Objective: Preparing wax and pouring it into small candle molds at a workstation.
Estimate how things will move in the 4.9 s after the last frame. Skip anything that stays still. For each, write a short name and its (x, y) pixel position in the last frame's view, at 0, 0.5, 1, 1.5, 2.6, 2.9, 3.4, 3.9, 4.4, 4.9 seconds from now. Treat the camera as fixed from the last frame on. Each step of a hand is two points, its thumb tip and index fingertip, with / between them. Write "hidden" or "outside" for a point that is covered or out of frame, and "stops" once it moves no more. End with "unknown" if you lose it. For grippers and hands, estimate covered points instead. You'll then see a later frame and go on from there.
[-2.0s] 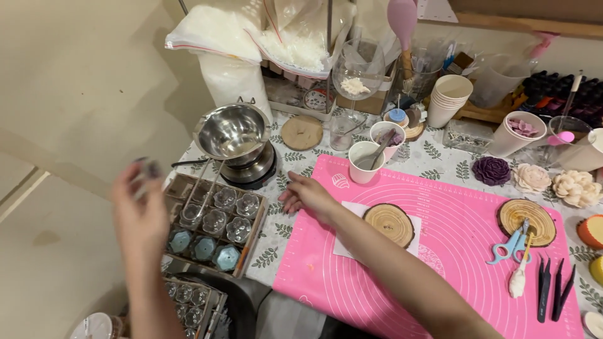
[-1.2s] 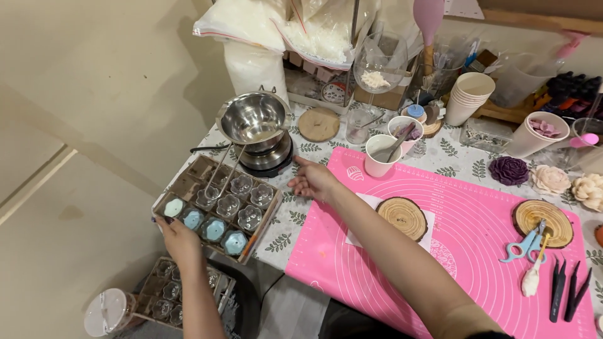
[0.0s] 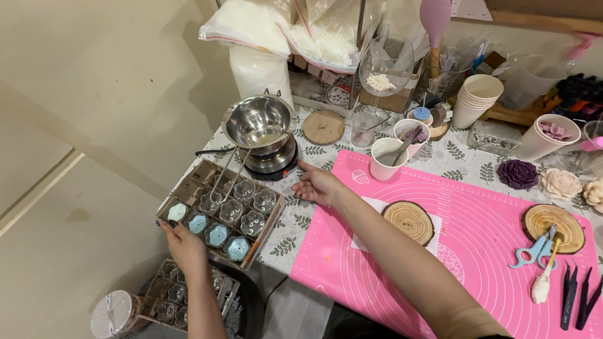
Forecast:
white paper cup for wax: (412, 137) (412, 137) (425, 138) (465, 95) (262, 107) (256, 107) (251, 109) (254, 114) (314, 88) (399, 147)
purple wax chunks: (415, 136) (415, 136) (430, 137) (472, 93) (253, 126) (263, 131) stops
wooden stir stick: hidden hidden hidden hidden (231, 115) (225, 114) (229, 117) (232, 120) (236, 123) (259, 107)
left hand: (180, 226)/(160, 224) (186, 233)/(148, 225) (254, 217)/(220, 197) (309, 194)/(294, 165) (215, 95)/(215, 97) (214, 101)/(214, 103) (214, 105)/(212, 106) (221, 110)/(220, 110) (224, 110)/(221, 109) (247, 109)/(245, 100)
right hand: (304, 178)/(300, 162) (426, 167)/(425, 158) (415, 153)/(430, 132) (453, 115)/(481, 84) (272, 111)/(260, 90) (261, 97)/(251, 95) (261, 121)/(250, 95) (265, 124)/(255, 97) (328, 93)/(323, 88) (380, 172)/(394, 130)

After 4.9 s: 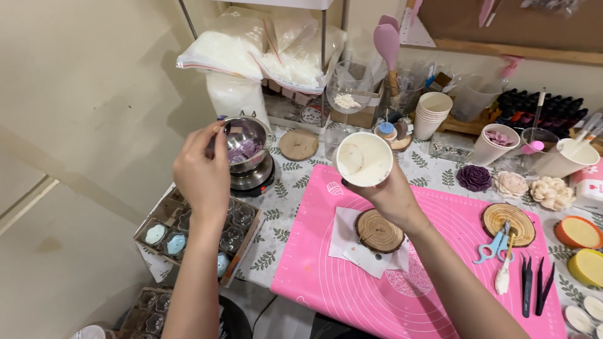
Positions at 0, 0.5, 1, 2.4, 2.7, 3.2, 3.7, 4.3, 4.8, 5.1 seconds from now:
white paper cup for wax: (364, 161) (401, 197) (444, 156) (426, 157) stops
wooden stir stick: (234, 130) (369, 185) (436, 147) stops
white paper cup with metal spoon: (362, 170) (362, 170) (362, 170) (469, 166) (466, 160) (471, 171) stops
clear plastic tealight cup: hidden hidden hidden hidden hidden hidden (393, 172) (387, 170) (395, 182) outside
left hand: (220, 133)/(219, 125) (385, 192)/(375, 163) (377, 196)/(347, 162) (481, 177)/(450, 154) (475, 179)/(446, 158) (402, 181)/(390, 157) (396, 179)/(388, 164) (391, 178)/(380, 162) (399, 192)/(386, 179) outside
right hand: (348, 184)/(358, 145) (391, 226)/(398, 180) (425, 172)/(452, 157) (494, 311)/(483, 284) (488, 336)/(472, 302) outside outside outside outside outside

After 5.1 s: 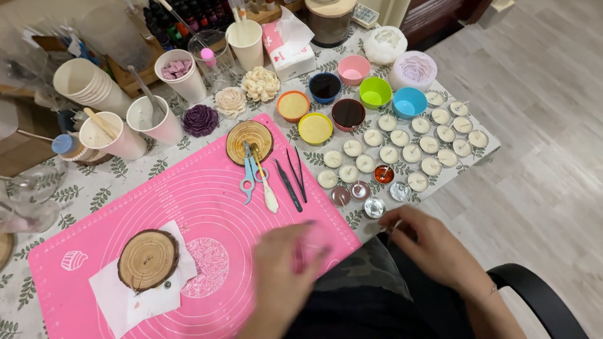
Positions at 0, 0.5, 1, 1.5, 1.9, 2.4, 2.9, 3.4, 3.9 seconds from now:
clear plastic tealight cup: (313, 243) (351, 223) (352, 221) stops
wax-stained wood slice: (250, 143) (250, 143) (250, 143) (248, 129) (248, 133) (249, 135) (231, 147) (225, 155) (225, 155)
black straight tweezers: (288, 186) (288, 186) (288, 186) (281, 165) (279, 176) (278, 182) (279, 183) (269, 172) (277, 186)
black curved tweezers: (298, 174) (298, 174) (298, 174) (293, 155) (286, 160) (284, 164) (284, 165) (279, 158) (284, 178)
left hand: (319, 248)/(301, 222) (356, 237)/(336, 216) (279, 224)/(258, 205) (262, 140)/(263, 120) (259, 144)/(259, 120) (268, 140)/(238, 101) (248, 145)/(213, 121) (196, 202)/(184, 195) (146, 258)/(118, 251)
right hand: (391, 234)/(383, 221) (397, 220)/(393, 212) (359, 218)/(353, 209) (281, 204)/(280, 179) (276, 214)/(279, 182) (275, 221)/(275, 186) (274, 222)/(277, 186) (273, 197)/(272, 185) (290, 157)/(292, 150)

